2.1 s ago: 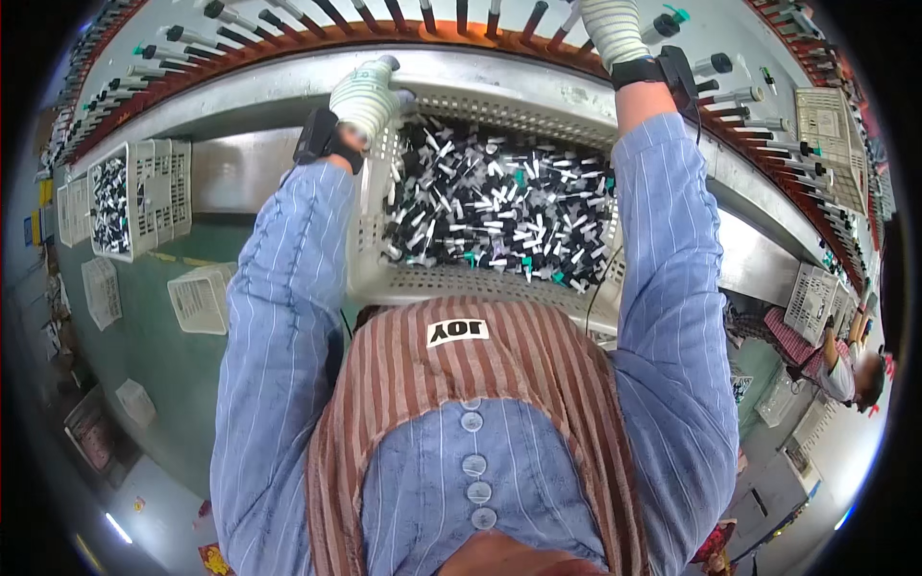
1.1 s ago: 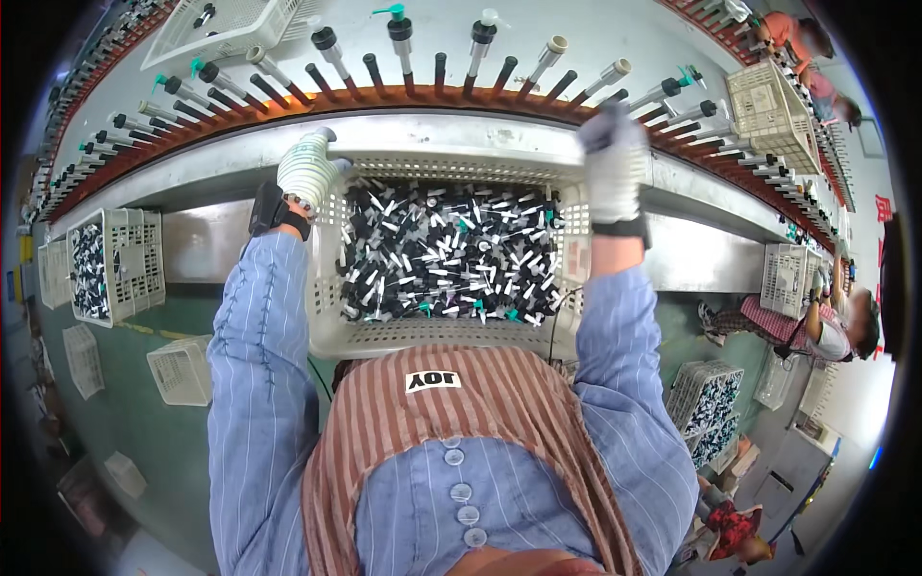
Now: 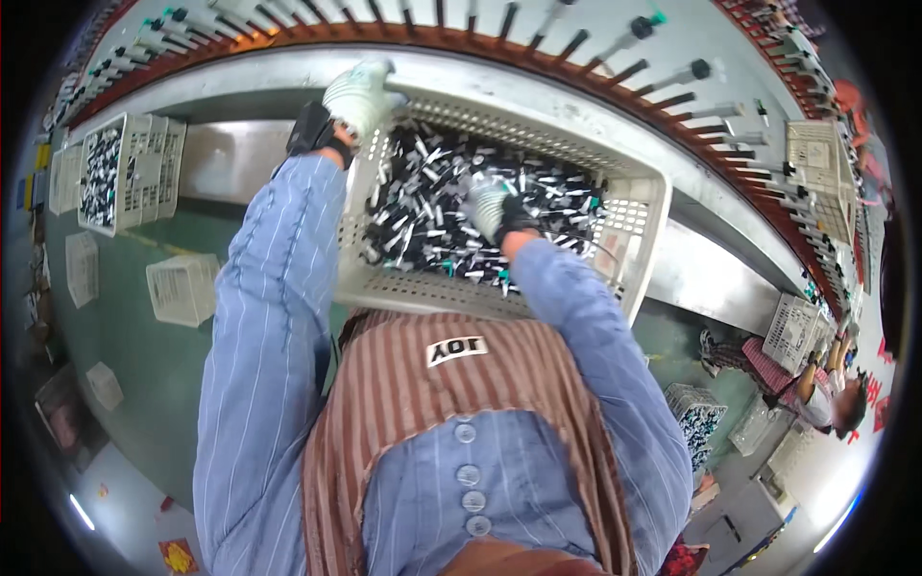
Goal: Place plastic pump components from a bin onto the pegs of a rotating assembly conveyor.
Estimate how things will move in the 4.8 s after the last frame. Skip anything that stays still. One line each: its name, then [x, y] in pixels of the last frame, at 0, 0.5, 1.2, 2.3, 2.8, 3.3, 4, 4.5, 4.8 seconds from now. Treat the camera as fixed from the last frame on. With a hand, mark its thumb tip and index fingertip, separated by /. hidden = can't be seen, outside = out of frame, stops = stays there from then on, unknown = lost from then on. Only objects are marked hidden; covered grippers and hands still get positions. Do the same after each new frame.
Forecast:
black pump head with white stem: [473, 187] [632, 105] [611, 13] outside outside outside outside hidden hidden
black pump head with white stem: hidden hidden hidden [725, 105] [614, 17] [603, 6] outside stops
black pump head with white stem: hidden hidden hidden hidden hidden hidden [551, 228] [673, 261] [872, 224]
left hand: [400, 96]/[388, 69] [385, 102]/[374, 76] [402, 96]/[389, 72] [388, 103]/[379, 77] [394, 96]/[381, 70] [397, 99]/[383, 73] [505, 246]/[532, 204] [559, 169]/[556, 169] outside/[633, 10]
right hand: [470, 198]/[468, 183] [626, 97]/[616, 99] [611, 0]/[598, 8] [756, 123]/[721, 105] [657, 10]/[640, 30] [486, 239]/[487, 225] [492, 201]/[482, 195] [649, 253]/[671, 239] [617, 254]/[627, 245]

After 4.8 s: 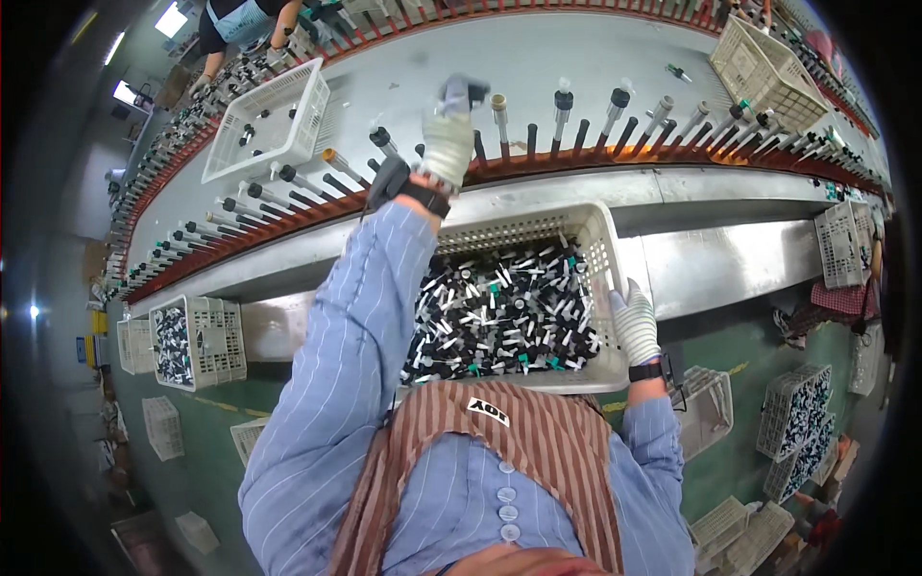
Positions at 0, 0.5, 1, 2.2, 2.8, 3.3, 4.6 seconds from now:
black pump head with white stem: [474, 92] [432, 127] [232, 200] [232, 200] [232, 200] hidden hidden
black pump head with white stem: hidden hidden hidden [429, 127] [398, 122] [341, 152] [341, 152]
left hand: [470, 84]/[487, 93] [423, 97]/[430, 105] [501, 298]/[504, 294] [420, 100]/[410, 91] [386, 115]/[395, 107] [365, 181]/[348, 167] [463, 251]/[471, 245]

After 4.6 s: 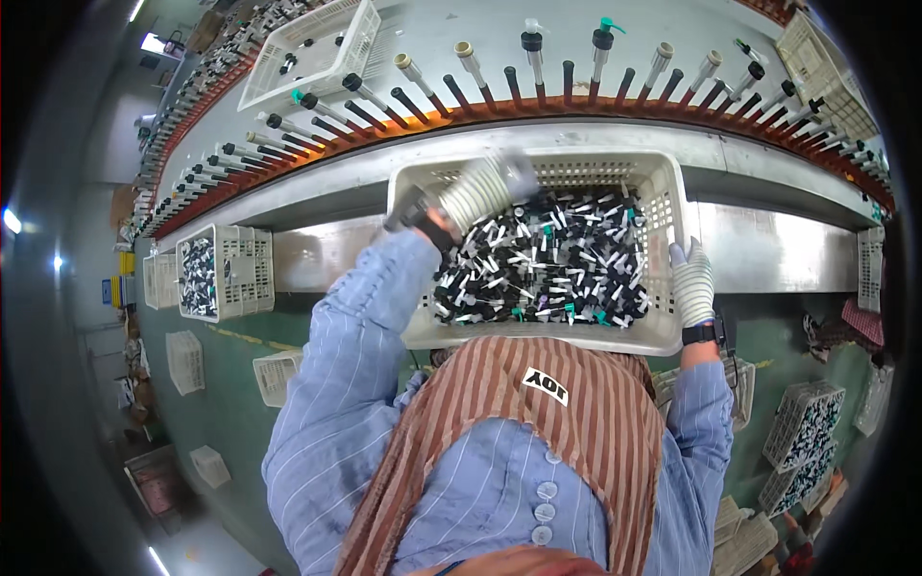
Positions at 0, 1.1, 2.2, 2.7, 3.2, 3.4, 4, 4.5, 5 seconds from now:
black pump head with white stem: [521, 173] [338, 83] [338, 83] hidden hidden hidden hidden hidden hidden
black pump head with white stem: hidden hidden [465, 51] [338, 92] [338, 92] [338, 92] [338, 92] hidden hidden
black pump head with white stem: hidden hidden hidden hidden hidden hidden [506, 32] [442, 31] [386, 60]
left hand: [522, 186]/[531, 180] [528, 270]/[524, 275] [449, 37]/[466, 60] [453, 129]/[446, 120] [526, 278]/[517, 272] [523, 289]/[520, 277] [499, 27]/[508, 29] [406, 25]/[433, 31] [380, 68]/[379, 83]

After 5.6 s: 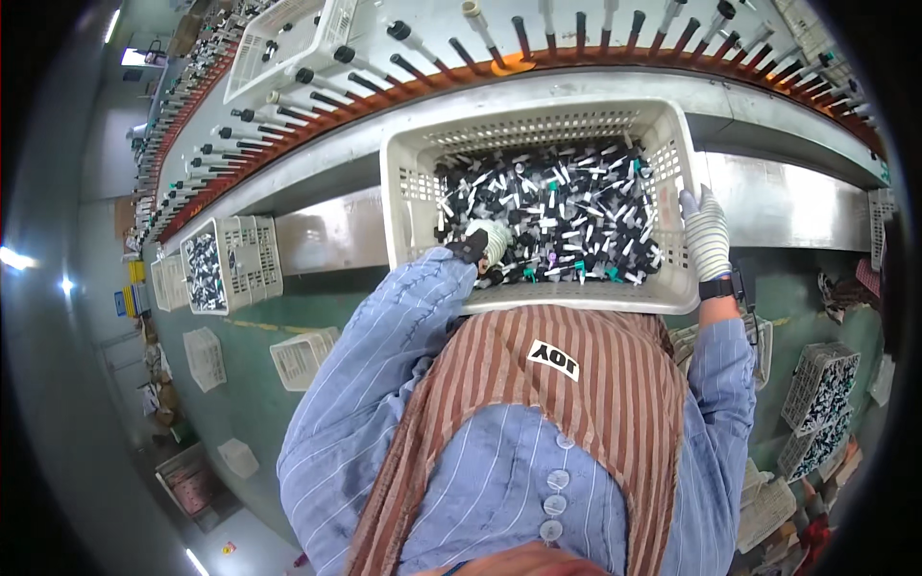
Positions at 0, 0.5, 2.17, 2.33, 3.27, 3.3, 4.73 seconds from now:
black pump head with white stem: hidden [460, 7] [235, 126] [235, 126] hidden hidden hidden
black pump head with white stem: hidden hidden hidden [521, 233] [529, 152] [520, 142] [275, 92]
left hand: [503, 236]/[503, 234] outside/[474, 4] [523, 269]/[525, 248] [529, 254]/[529, 230] [527, 170]/[528, 159] [515, 136]/[515, 128] [493, 258]/[502, 244]

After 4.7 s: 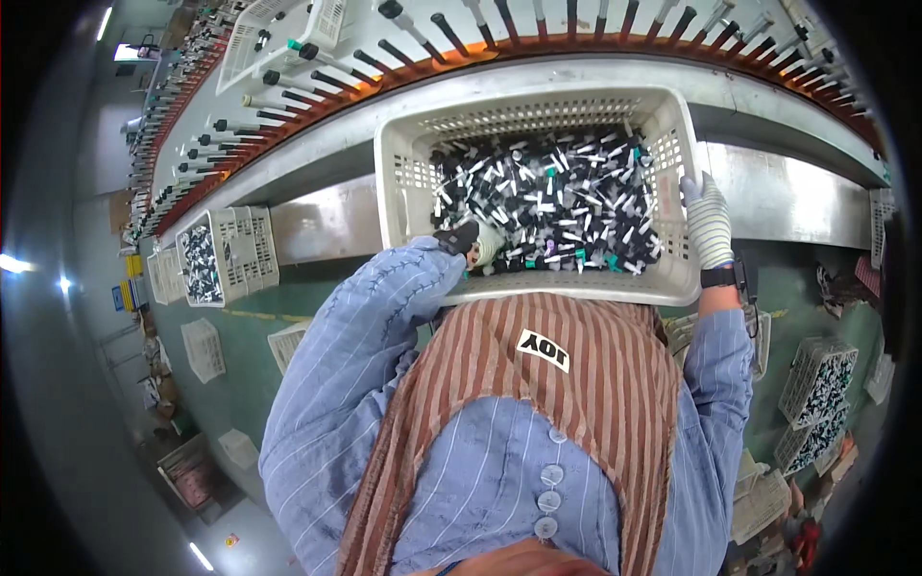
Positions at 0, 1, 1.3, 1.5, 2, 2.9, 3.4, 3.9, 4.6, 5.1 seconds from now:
black pump head with white stem: hidden [414, 14] [387, 25] [367, 30] [321, 44] [321, 44] hidden hidden hidden hidden
black pump head with white stem: hidden hidden hidden hidden hidden hidden hidden [520, 101] [414, 50] [343, 28]
left hand: [491, 247]/[500, 232] outside/[412, 5] [369, 13]/[376, 22] [338, 23]/[341, 28] [515, 241]/[525, 239] outside/[416, 4] [542, 248]/[544, 235] [512, 99]/[514, 94] outside [572, 226]/[563, 225]
right hand: [687, 180]/[698, 174] [702, 198]/[710, 192] [703, 195]/[708, 192] [703, 190]/[711, 189] [703, 202]/[715, 200] [702, 193]/[712, 191] [697, 184]/[708, 181] [693, 179]/[705, 174] [700, 190]/[713, 187] [688, 177]/[702, 174]

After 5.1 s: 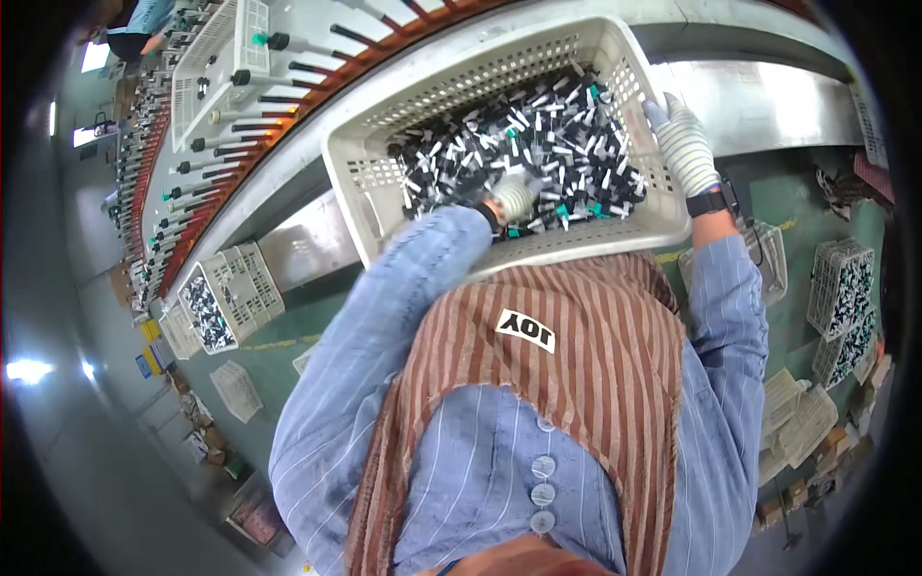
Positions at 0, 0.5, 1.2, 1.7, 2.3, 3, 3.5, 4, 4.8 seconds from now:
black pump head with white stem: hidden [494, 131] hidden hidden [256, 57] hidden hidden hidden hidden
black pump head with green nozzle: hidden hidden hidden hidden [416, 23] [287, 68] [205, 119] stops
black pump head with white stem: hidden hidden hidden hidden hidden hidden hidden [466, 43] [368, 24]
left hand: [541, 185]/[534, 187] [502, 133]/[499, 111] outside/[334, 7] [532, 191]/[540, 174] [438, 24]/[442, 27] outside [514, 193]/[517, 181] [478, 44]/[480, 47] outside
right hand: [646, 101]/[662, 93] [657, 110]/[671, 99] [670, 130]/[672, 114] [658, 106]/[673, 98] [661, 110]/[673, 101] [660, 106]/[673, 99] [655, 106]/[668, 100] [658, 106]/[670, 99] [657, 100]/[673, 92]

